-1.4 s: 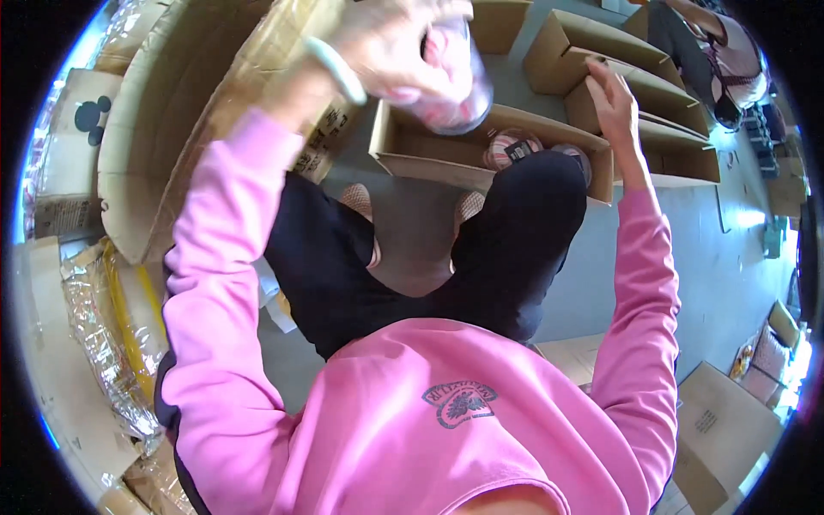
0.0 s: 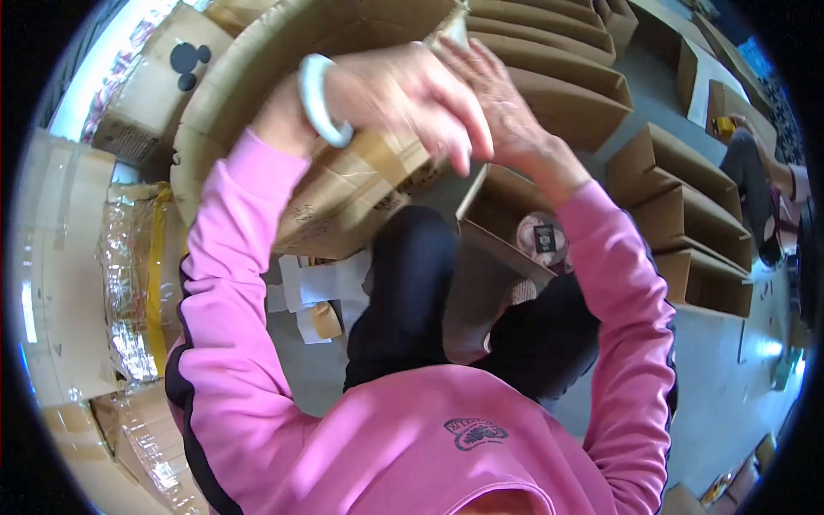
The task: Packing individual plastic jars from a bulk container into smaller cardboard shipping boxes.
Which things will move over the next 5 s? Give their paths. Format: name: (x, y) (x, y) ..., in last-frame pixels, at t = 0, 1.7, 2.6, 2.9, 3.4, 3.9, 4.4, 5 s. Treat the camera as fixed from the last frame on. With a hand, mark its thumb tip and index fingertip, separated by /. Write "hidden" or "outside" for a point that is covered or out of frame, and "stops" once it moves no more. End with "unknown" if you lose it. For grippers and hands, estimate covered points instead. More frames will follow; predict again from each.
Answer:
narrow cardboard shipping box: (528, 232) (528, 232) (547, 224) (551, 229) (554, 227) (607, 278) (646, 356) (611, 396)
clear jar of pink-striped balls: (543, 238) (543, 238) (543, 238) (543, 238) (543, 238) (611, 269) (653, 348) (602, 405)
clear jar of pink-striped balls: hidden hidden (494, 165) (505, 183) (474, 189) (557, 222) (623, 308) (557, 400)
right hand: (436, 127)/(417, 64) (586, 139)/(586, 107) (624, 278)/(628, 268) (623, 281)/(626, 270) (583, 278)/(585, 262) (628, 338)/(627, 335) (612, 356)/(620, 341) (572, 437)/(571, 428)

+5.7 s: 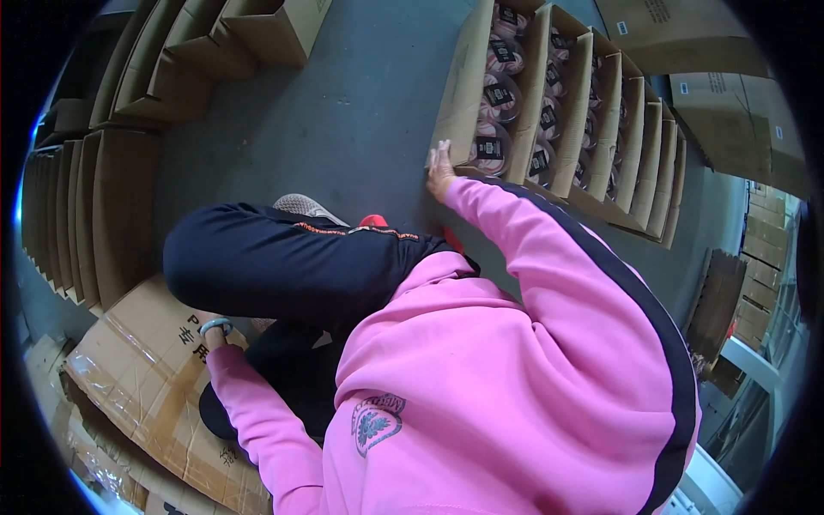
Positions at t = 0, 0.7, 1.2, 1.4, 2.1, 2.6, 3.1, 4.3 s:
large taped cardboard carton: (148, 399) (148, 399) (148, 399) (148, 399) (180, 403) (221, 362) (242, 359) (202, 380)
narrow cardboard shipping box: (489, 88) (536, 73) (490, 110) stops
narrow cardboard shipping box: (281, 23) (281, 23) (281, 23) outside (227, 205) stops
narrow cardboard shipping box: (212, 36) (212, 36) (212, 36) (239, 12) (139, 208) stops
clear jar of pink-striped balls: hidden hidden hidden hidden hidden (202, 276) (219, 267) (150, 259)
left hand: (212, 285)/(202, 281) (245, 283)/(238, 278) (285, 269)/(272, 257) (296, 257)/(281, 242) (164, 393)/(144, 385) (221, 319)/(194, 319) (268, 244)/(212, 254) (185, 274)/(94, 261)
right hand: (433, 185)/(434, 171) (456, 135)/(468, 121) (294, 32)/(289, 7) (299, 34)/(308, 27) (133, 273)/(111, 269) (286, 188)/(252, 199) (326, 199)/(282, 213) (203, 263)/(98, 244)

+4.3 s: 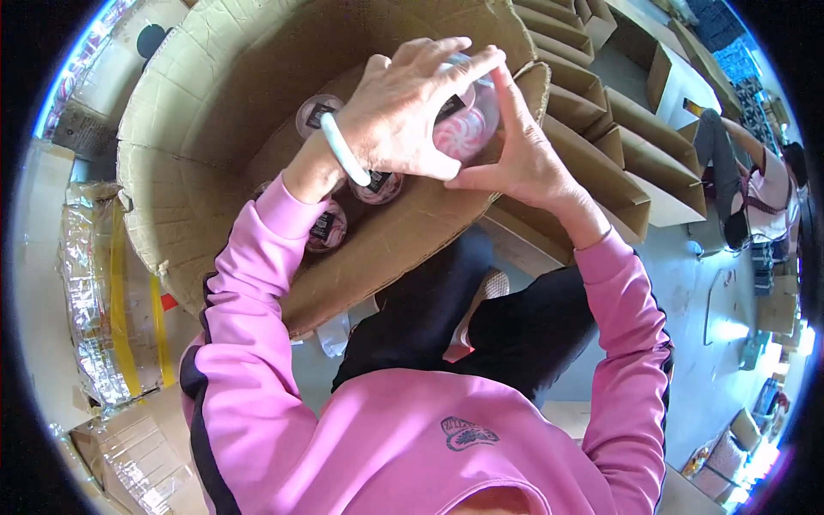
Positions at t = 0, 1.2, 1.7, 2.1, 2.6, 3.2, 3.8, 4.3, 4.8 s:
large taped cardboard carton: (322, 154) (336, 167) (329, 163) (338, 160) (335, 167) (284, 93) stops
clear jar of pink-striped balls: (461, 113) (398, 179) (390, 181) (399, 178) (406, 166) (378, 120) (479, 35) (504, 168) (519, 152)
left hand: (442, 154)/(490, 53) (410, 191)/(396, 130) (392, 191)/(382, 143) (377, 158)/(367, 131) (380, 182)/(360, 168) (348, 113)/(317, 89) (442, 7)/outside (503, 168)/(537, 105) (513, 180)/(511, 124)
right hand: (452, 178)/(494, 55) (462, 197)/(458, 153) (452, 186)/(451, 127) (451, 182)/(451, 121) (456, 177)/(456, 117) (437, 142)/(439, 89) (574, 117)/(572, 104) (502, 194)/(554, 101) (518, 191)/(574, 98)

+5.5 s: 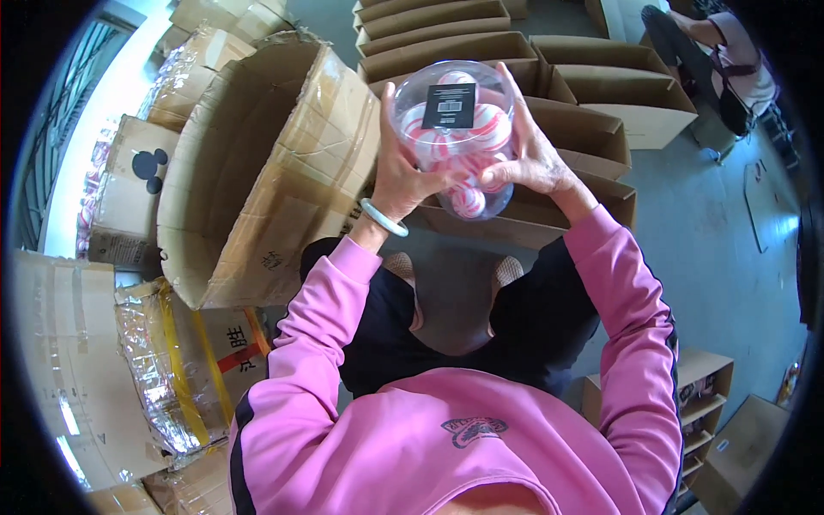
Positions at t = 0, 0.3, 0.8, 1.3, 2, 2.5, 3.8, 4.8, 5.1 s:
large taped cardboard carton: (264, 174) (264, 174) (264, 174) (295, 190) (304, 196) (331, 249) (299, 172) (280, 219) (298, 218)
clear jar of pink-striped balls: (457, 135) (481, 151) (629, 175) hidden hidden (613, 216) stops
clear jar of pink-striped balls: (330, 215) (330, 215) (330, 215) (330, 215) (330, 215) (393, 208) (500, 134) hidden hidden
left hand: (470, 180)/(394, 85) (499, 190)/(443, 93) (280, 144)/(239, 97) (276, 224)/(269, 219) (362, 235)/(351, 215) (410, 238)/(425, 187) (483, 141)/(515, 93) (290, 188)/(299, 166) (279, 185)/(282, 147)
right hand: (482, 185)/(501, 63) (482, 174)/(471, 74) (634, 181)/(650, 128) (618, 193)/(630, 163) (413, 143)/(427, 136) (480, 230)/(486, 213) (590, 87)/(575, 80) (343, 197)/(317, 164) (364, 241)/(362, 224)

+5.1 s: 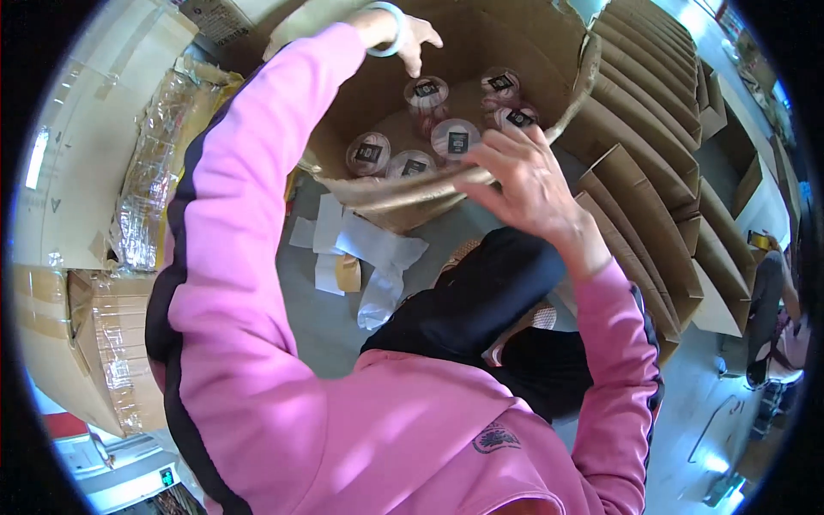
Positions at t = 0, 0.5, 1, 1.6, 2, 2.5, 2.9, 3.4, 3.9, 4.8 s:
large taped cardboard carton: (431, 109) (454, 178) (479, 152) (498, 120) (492, 94) (495, 123) (514, 141) (558, 137) (548, 134) (548, 134)
clear jar of pink-striped balls: (641, 339) (641, 339) (641, 339) (641, 339) (641, 339) (641, 339) (641, 339) (641, 339) (641, 339) (625, 330)
clear jar of pink-striped balls: (455, 139) (482, 187) (467, 179) (591, 22) (626, 247) (601, 272) stops
clear jar of pink-striped balls: (515, 121) (515, 121) (515, 121) (515, 121) (515, 121) (515, 121) (515, 121) (530, 165) outside (666, 280)
left hand: (412, 68)/(441, 42) (464, 209)/(502, 168) (461, 203)/(491, 181) outside (593, 232)/(644, 222) (657, 83)/(664, 70) (481, 174)/(515, 143) (476, 179)/(510, 156) unknown
right hand: (467, 180)/(477, 165) (516, 316)/(525, 296) (480, 315)/(498, 300) (401, 205)/(417, 185) (371, 166)/(381, 131) (395, 225)/(418, 213) (454, 300)/(477, 293) (438, 286)/(463, 275) (429, 185)/(431, 152) (630, 329)/(632, 322)

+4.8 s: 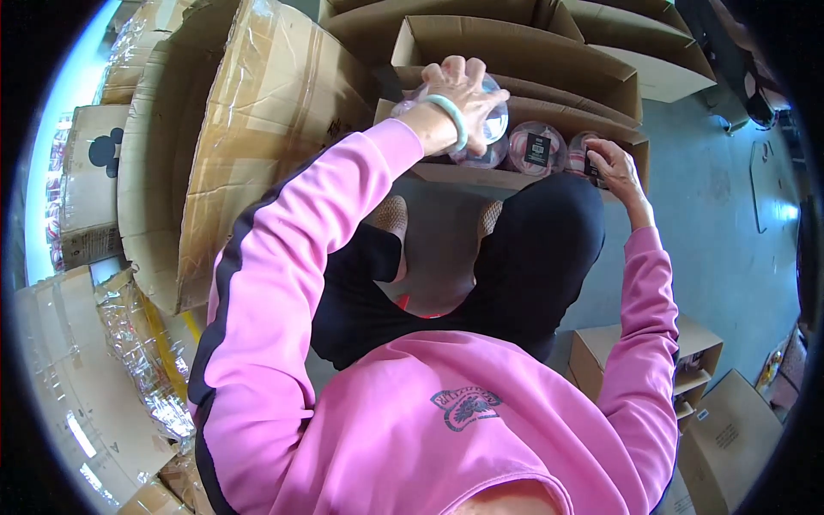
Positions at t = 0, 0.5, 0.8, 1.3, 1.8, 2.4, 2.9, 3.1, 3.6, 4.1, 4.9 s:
large taped cardboard carton: (232, 148) (232, 148) (232, 148) (232, 148) (232, 148) (232, 148) (232, 148) (232, 148) (232, 148) (232, 148) (235, 199)
narrow cardboard shipping box: (515, 151) (515, 151) (515, 151) (530, 149) (526, 150) (543, 141) (644, 233) (647, 300) (603, 338) stops
clear jar of pink-striped balls: (587, 157) (603, 165) (615, 171) (615, 173) (615, 173) (625, 163) (698, 227) (704, 280) hidden hidden hidden
clear jar of pink-striped balls: (534, 149) (534, 149) (534, 149) (534, 149) (534, 149) (578, 145) (673, 223) (678, 288) hidden hidden hidden
clear jar of pink-striped balls: (480, 147) (480, 147) (480, 147) (480, 147) (480, 147) (522, 135) (642, 220) (647, 296) hidden hidden hidden
clear jar of pink-striped balls: (457, 113) (437, 131) (452, 136) (448, 136) (437, 137) (460, 122) (596, 207) (606, 298) hidden hidden hidden
left hand: (469, 142)/(496, 92) (437, 165)/(447, 110) (440, 145)/(443, 128) (464, 152)/(471, 119) (462, 156)/(472, 136) (424, 106)/(415, 81) (388, 92)/(384, 79) (380, 88)/(377, 75) (311, 19)/outside (116, 113)/(111, 93) (361, 156)/(374, 112)
right hand: (592, 152)/(590, 143) (592, 180)/(614, 139) (597, 178)/(615, 145) (538, 189)/(535, 178) (569, 217)/(565, 204) (552, 167)/(548, 159) (668, 254)/(663, 250) (669, 330)/(664, 326) (682, 167)/(679, 161) (251, 107)/(223, 81) (461, 226)/(447, 194)

